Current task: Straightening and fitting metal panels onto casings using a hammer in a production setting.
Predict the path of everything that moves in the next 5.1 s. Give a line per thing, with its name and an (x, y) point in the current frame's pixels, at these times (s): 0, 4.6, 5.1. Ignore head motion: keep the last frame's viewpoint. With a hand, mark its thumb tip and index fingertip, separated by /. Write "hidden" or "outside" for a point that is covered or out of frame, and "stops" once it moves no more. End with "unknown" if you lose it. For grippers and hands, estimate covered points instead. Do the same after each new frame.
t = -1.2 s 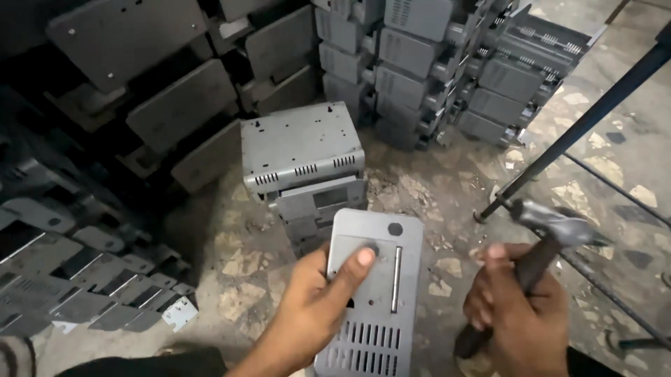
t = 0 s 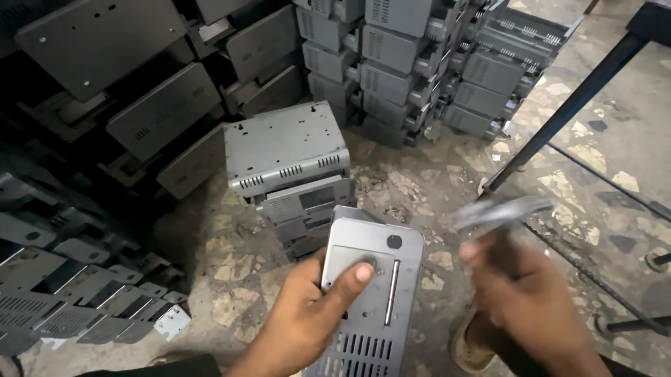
ball-peen hammer with dark handle: (503, 249) hidden (459, 245)
grey metal casing with slots and round hole: (367, 298) outside hidden
left hand: (359, 266)/(373, 263) (50, 59)/(40, 49) (239, 150)/(242, 163)

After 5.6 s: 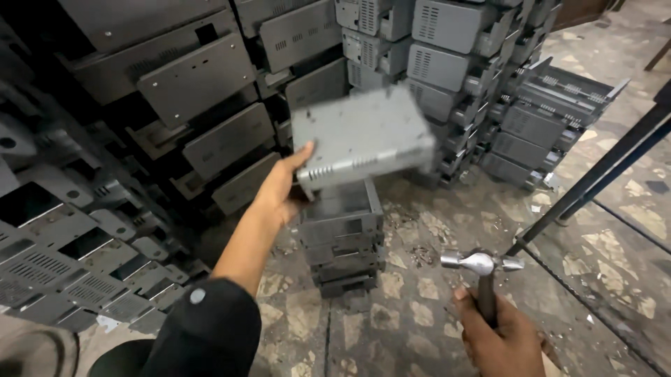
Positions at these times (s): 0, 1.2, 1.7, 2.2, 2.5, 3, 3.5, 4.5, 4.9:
ball-peen hammer with dark handle: (486, 290) (486, 280) (453, 284) (476, 277) (438, 286) (449, 288) (500, 268) (458, 287) (462, 289)
grey metal casing with vented end panel: (362, 139) (366, 311) (369, 319) (364, 314) (360, 315) (359, 310) (355, 309) (361, 317) (355, 313)
left hand: (309, 143)/(320, 148) (369, 288)/(373, 290) (362, 279)/(374, 284) (351, 272)/(368, 289) (352, 276)/(364, 286) (345, 268)/(363, 281) (346, 266)/(358, 269) (356, 274)/(363, 277) (340, 261)/(359, 273)
right hand: (458, 294)/(459, 307) (473, 293)/(467, 279) (453, 304)/(453, 277) (461, 302)/(462, 275) (440, 310)/(445, 274) (441, 317)/(448, 281) (482, 296)/(480, 263) (443, 316)/(451, 279) (445, 309)/(459, 273)

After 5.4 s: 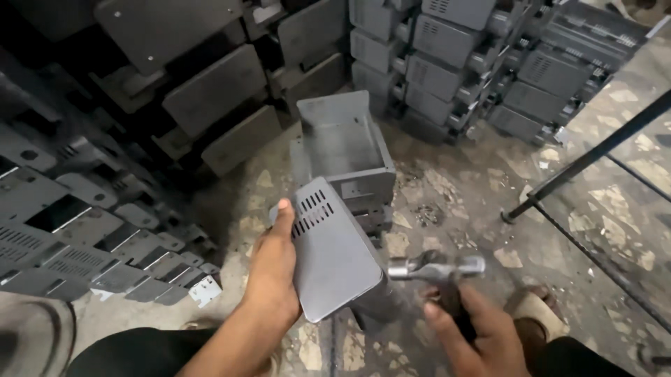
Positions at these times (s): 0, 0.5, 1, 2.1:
ball-peen hammer with dark handle: (449, 295) (489, 302) (496, 328) (403, 312)
right hand: (436, 309)/(435, 289) (441, 302)/(452, 269) (437, 308)/(450, 297) (408, 319)/(407, 314)

